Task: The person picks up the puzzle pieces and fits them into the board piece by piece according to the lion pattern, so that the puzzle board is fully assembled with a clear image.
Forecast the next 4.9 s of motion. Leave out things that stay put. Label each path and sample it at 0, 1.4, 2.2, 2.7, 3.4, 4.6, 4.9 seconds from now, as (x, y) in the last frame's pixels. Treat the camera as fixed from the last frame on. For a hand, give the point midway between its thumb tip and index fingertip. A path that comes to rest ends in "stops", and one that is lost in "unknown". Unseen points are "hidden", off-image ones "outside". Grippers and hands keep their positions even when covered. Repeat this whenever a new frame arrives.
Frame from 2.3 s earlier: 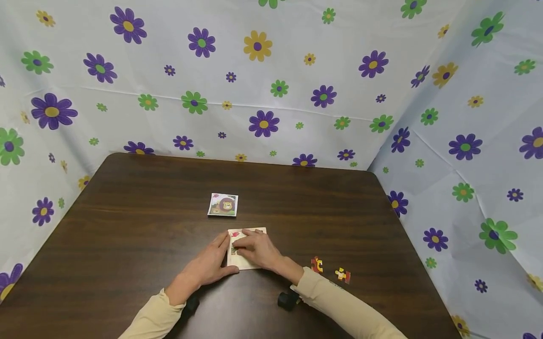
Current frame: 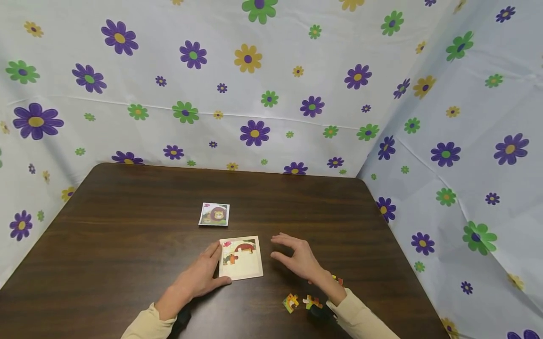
red and orange lion mane puzzle piece: hidden (310, 271) (311, 267) (312, 265) (298, 241) (251, 253) (245, 255)
right hand: (271, 250) (307, 267) (308, 270) (309, 265) (297, 238) (248, 251) (243, 254)

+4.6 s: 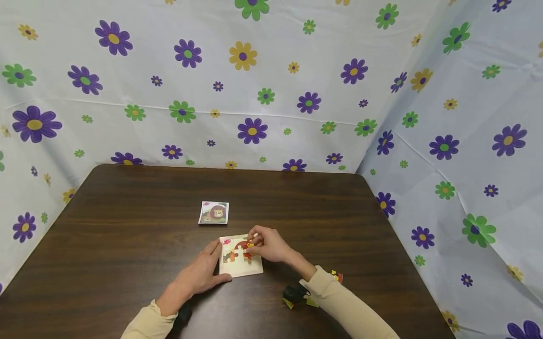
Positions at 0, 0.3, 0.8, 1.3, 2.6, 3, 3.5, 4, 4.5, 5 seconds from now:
red and orange lion mane puzzle piece: (249, 250) (244, 253) stops
right hand: (246, 249) (242, 252) (239, 251) (238, 251) (236, 256) (236, 257) (235, 257) (234, 258) (234, 259) (246, 245)

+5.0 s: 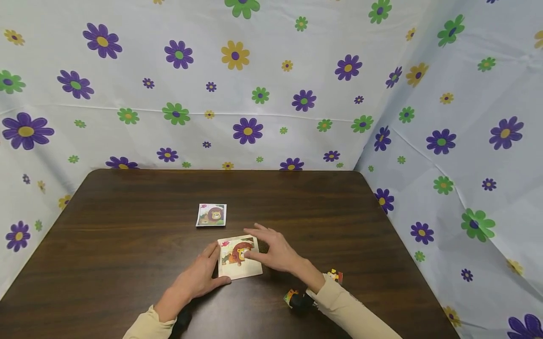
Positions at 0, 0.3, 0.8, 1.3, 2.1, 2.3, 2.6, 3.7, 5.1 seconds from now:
yellow and red lion face puzzle piece: (336, 276) (336, 276) (336, 276) (335, 276) (327, 269) (315, 260) (299, 248) (252, 252) (250, 251)
right hand: (244, 247) (280, 238) (331, 270) (335, 283) (327, 272) (317, 263) (301, 251) (250, 252) (248, 253)

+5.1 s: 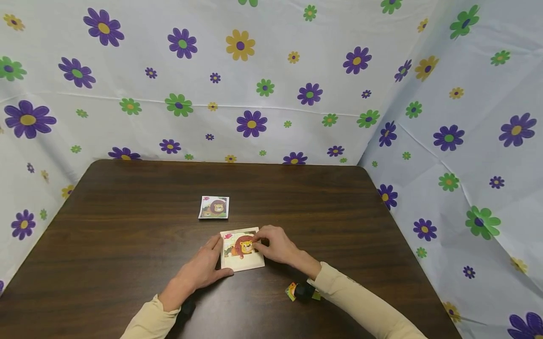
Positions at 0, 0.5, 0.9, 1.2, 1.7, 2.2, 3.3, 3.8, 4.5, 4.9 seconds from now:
green and yellow lion cub puzzle piece: (292, 291) (292, 291) (292, 291) (292, 291) (292, 291) (292, 291) (292, 292) (285, 281) (271, 258) (267, 243)
right hand: (251, 247) (248, 252) (248, 252) (251, 245) (252, 252) (250, 253) (292, 293) (286, 287) (273, 260) (265, 243)

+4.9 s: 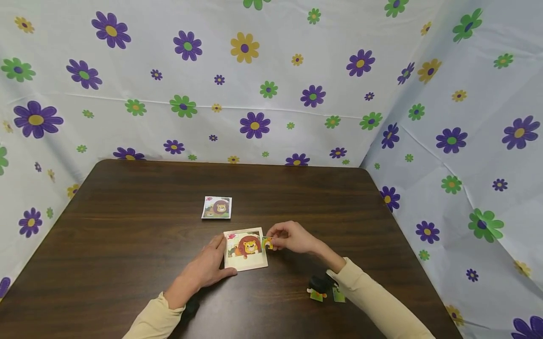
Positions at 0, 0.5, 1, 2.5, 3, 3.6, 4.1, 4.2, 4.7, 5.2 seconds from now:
green and yellow lion cub puzzle piece: (270, 244) (263, 238) (252, 244) (244, 252) (238, 256) (235, 256) stops
right hand: (268, 243) (261, 238) (254, 243) (244, 247) (238, 254) (237, 250) (232, 253) (231, 257) stops

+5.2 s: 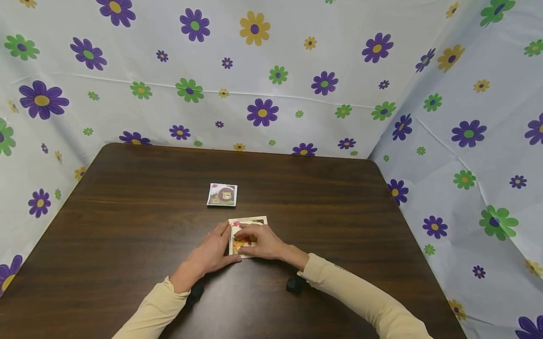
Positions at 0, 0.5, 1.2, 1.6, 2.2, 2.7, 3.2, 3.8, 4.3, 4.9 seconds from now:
right hand: (235, 247) (236, 251) (237, 245) (235, 254) (238, 248) (236, 255) (234, 256) (234, 257) (235, 255) (255, 228)

